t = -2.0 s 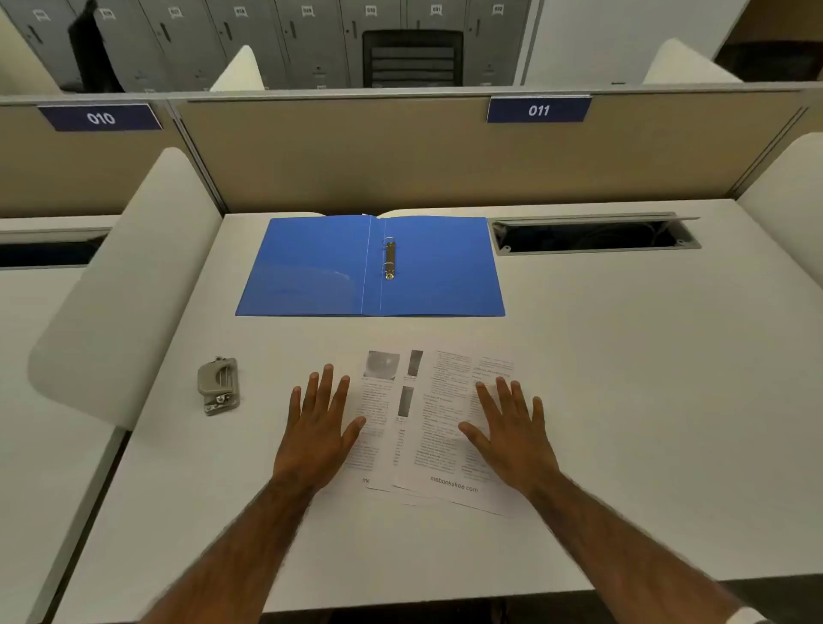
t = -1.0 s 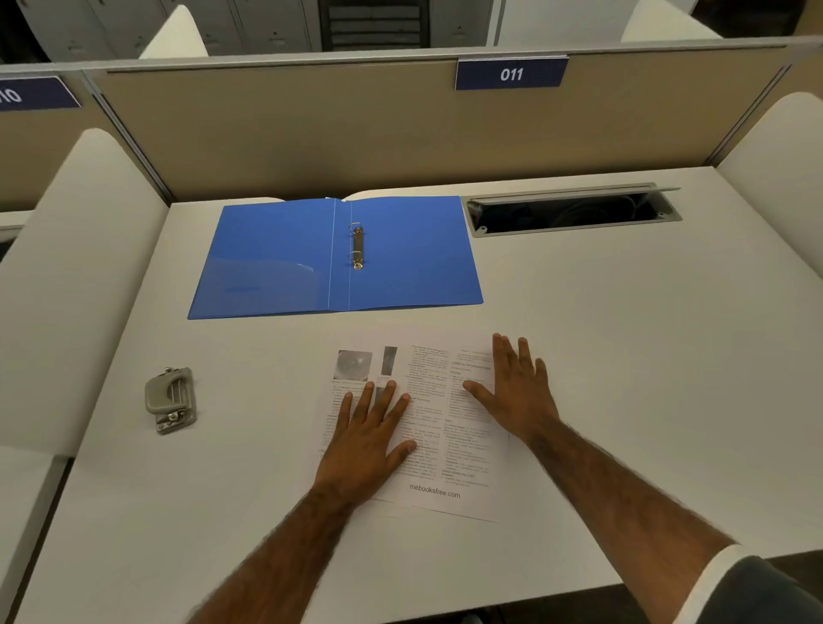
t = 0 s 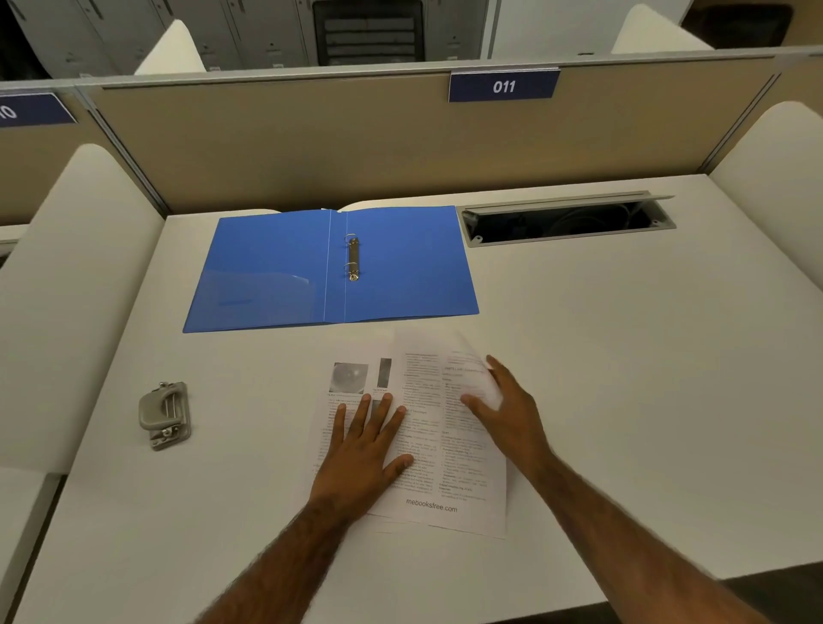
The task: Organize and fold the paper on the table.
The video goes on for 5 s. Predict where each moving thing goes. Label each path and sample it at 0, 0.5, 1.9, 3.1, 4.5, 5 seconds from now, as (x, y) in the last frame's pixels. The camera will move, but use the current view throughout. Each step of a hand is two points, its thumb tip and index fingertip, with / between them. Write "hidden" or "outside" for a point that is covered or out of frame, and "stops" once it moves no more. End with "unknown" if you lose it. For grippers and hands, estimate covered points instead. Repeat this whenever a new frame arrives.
stack of printed paper sheets: (414, 430) (413, 428) (402, 429) (372, 422) (381, 355) (392, 354)
left hand: (414, 455)/(399, 400) (404, 447)/(386, 393) (400, 451)/(385, 401) (362, 443)/(354, 398) (352, 364)/(354, 354) (359, 347)/(356, 333)
right hand: (466, 392)/(490, 361) (475, 391)/(481, 399) (451, 374)/(471, 359) (419, 389)/(401, 395) (419, 360)/(416, 342) (436, 351)/(430, 332)

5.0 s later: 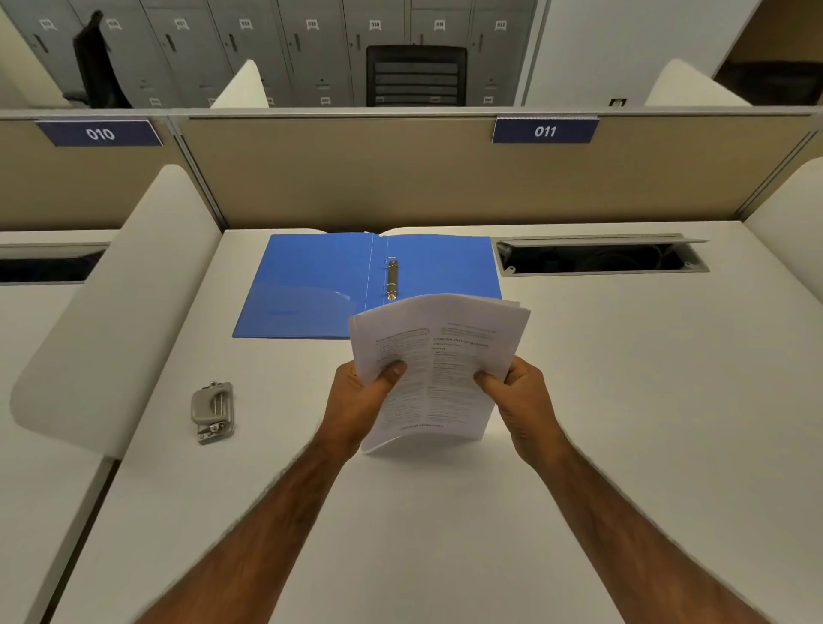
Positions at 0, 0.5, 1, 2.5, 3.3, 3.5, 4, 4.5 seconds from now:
stack of printed paper sheets: (433, 371) (441, 362) (437, 374) (429, 346) (429, 395) (442, 390) (421, 462) (430, 386)
left hand: (404, 362)/(401, 348) (407, 358)/(405, 342) (411, 369)/(404, 352) (401, 338)/(401, 330) (397, 362)/(401, 356) (403, 384)/(408, 381) (420, 399)/(420, 403) (357, 355)/(356, 353)
right hand: (474, 372)/(471, 353) (485, 372)/(478, 353) (479, 382)/(473, 361) (478, 368)/(472, 350) (469, 386)/(464, 375) (475, 387)/(471, 373) (435, 400)/(436, 389) (474, 372)/(471, 369)

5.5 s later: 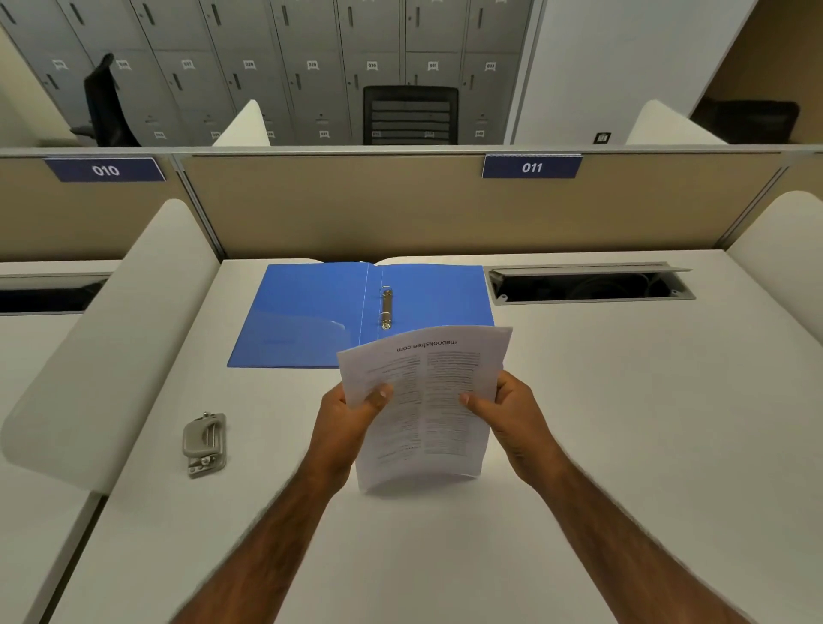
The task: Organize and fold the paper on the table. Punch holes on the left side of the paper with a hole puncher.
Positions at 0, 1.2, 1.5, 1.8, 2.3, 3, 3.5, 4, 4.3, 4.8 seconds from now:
stack of printed paper sheets: (424, 409) (425, 374) (435, 356) (427, 379) (419, 412) (415, 458) (392, 403) (404, 402) (396, 406) (417, 421)
left hand: (394, 387)/(391, 377) (342, 366)/(357, 361) (346, 365)/(356, 356) (355, 401)/(357, 387) (355, 415)/(350, 401) (377, 389)/(373, 395) (336, 371)/(346, 365) (374, 385)/(372, 369) (359, 373)/(366, 370) (207, 420)/(189, 423)
right hand: (461, 395)/(459, 374) (521, 375)/(526, 349) (516, 367)/(511, 348) (487, 405)/(488, 385) (482, 428)/(483, 408) (435, 409)/(436, 419) (442, 384)/(430, 379) (449, 407)/(443, 379) (447, 402)/(435, 389) (463, 414)/(454, 400)

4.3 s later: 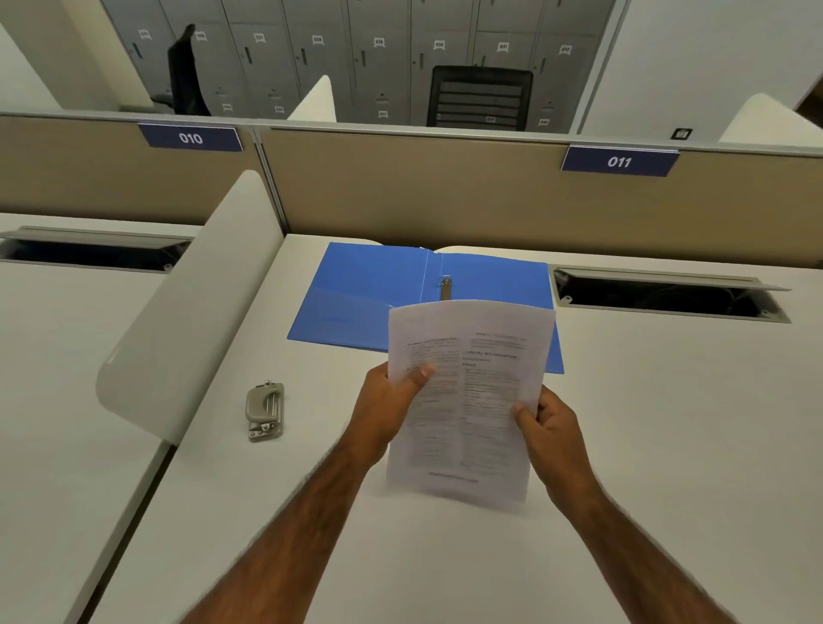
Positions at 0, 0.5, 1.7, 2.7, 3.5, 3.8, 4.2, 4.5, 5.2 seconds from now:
stack of printed paper sheets: (463, 401) (480, 419) (481, 477) (462, 473) (464, 475) (464, 473) (462, 471) (461, 472) (464, 480)
grey metal hole punch: (265, 410) (268, 411) (401, 456) (403, 453) (404, 473) (406, 474) (408, 464) (408, 466) (402, 453)
left hand: (430, 363)/(435, 361) (270, 389)/(252, 389) (392, 430)/(389, 428) (393, 428)/(396, 431) (417, 397)/(378, 377) (409, 399)/(375, 379) (404, 402)/(380, 378) (402, 404)/(380, 379) (404, 443)/(397, 448)
right hand: (515, 404)/(505, 389) (530, 419)/(522, 403) (527, 465)/(515, 453) (493, 430)/(501, 425) (503, 440)/(504, 434) (504, 441)/(504, 432) (504, 445)/(504, 431) (504, 445)/(504, 434) (517, 462)/(514, 463)

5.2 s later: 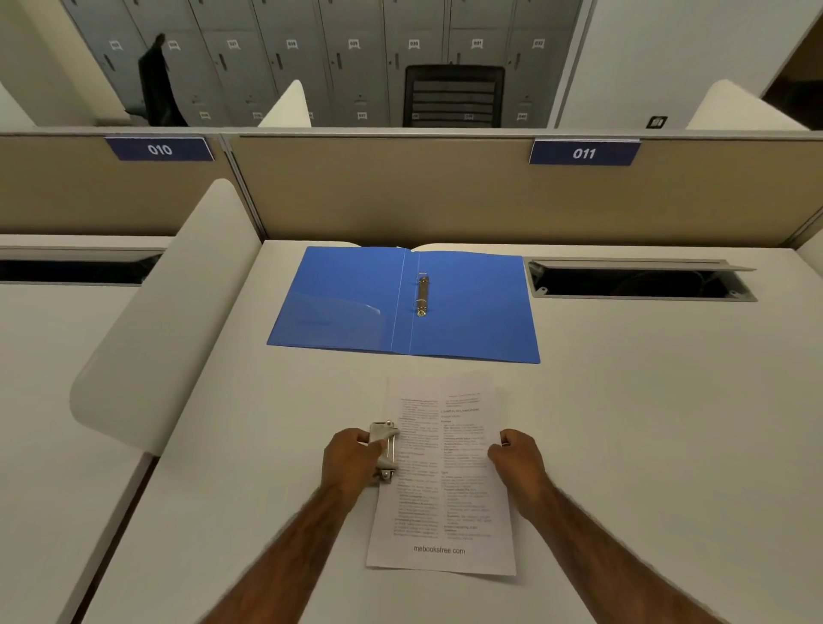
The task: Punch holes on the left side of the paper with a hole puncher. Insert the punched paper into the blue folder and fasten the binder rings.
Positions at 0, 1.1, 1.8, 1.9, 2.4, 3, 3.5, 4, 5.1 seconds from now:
stack of printed paper sheets: (442, 472) (455, 465) (459, 465) (461, 464) (493, 333) (479, 318) (486, 317) (506, 371) (524, 429)
grey metal hole punch: (382, 450) (266, 431) (265, 417) (263, 419) (256, 430) stops
blue ring binder: (406, 302) (406, 302) (406, 302) (406, 302) (406, 302) (409, 294) (410, 293) (418, 356) (438, 420)
left hand: (383, 440)/(376, 445) (258, 414)/(242, 409) (258, 413)/(251, 401) (279, 400)/(271, 385) (391, 351)/(391, 355) (395, 333)/(396, 347) (395, 331)/(391, 330) (401, 412)/(402, 408) (438, 431)/(436, 423)
right hand: (493, 452)/(490, 453) (503, 449)/(499, 450) (508, 448)/(503, 449) (508, 445)/(504, 446) (534, 328)/(530, 324) (513, 302)/(512, 302) (522, 305)/(520, 302) (547, 358)/(541, 357) (579, 407)/(582, 411)

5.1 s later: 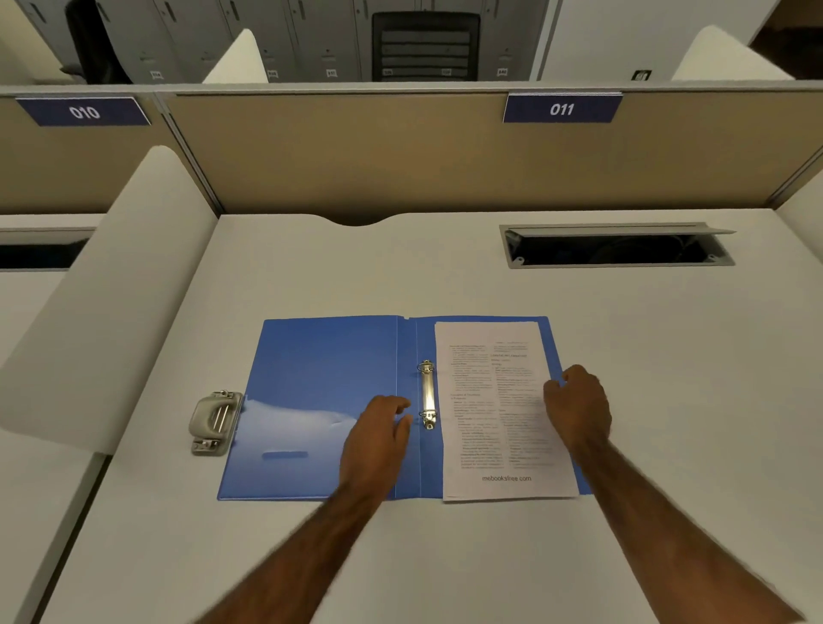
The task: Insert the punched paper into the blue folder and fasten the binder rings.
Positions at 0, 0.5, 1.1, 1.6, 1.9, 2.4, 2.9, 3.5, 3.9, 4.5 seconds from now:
stack of printed paper sheets: (499, 407) (502, 406) (502, 406) (501, 404) (496, 404) (513, 396) (548, 338) (550, 361) (535, 361) (510, 376)
blue ring binder: (408, 404) (410, 389) (413, 387) (414, 406) (414, 406) (414, 406) (414, 406) (414, 406) (414, 406) (405, 408)
left hand: (407, 415)/(406, 406) (422, 410)/(420, 411) (422, 418)/(415, 414) (473, 470)/(469, 440) (471, 470)/(468, 443) (473, 436)/(461, 406) (500, 333)/(508, 327) (508, 360)/(511, 348) (500, 358)/(503, 352) (434, 385)/(437, 392)
right hand: (553, 383)/(557, 387) (436, 413)/(435, 402) (443, 422)/(444, 412) (546, 452)/(568, 452) (530, 419)/(540, 436) (553, 393)/(544, 384) (588, 370)/(584, 352) (579, 384)/(581, 356) (573, 392)/(567, 369) (548, 384)/(543, 372)

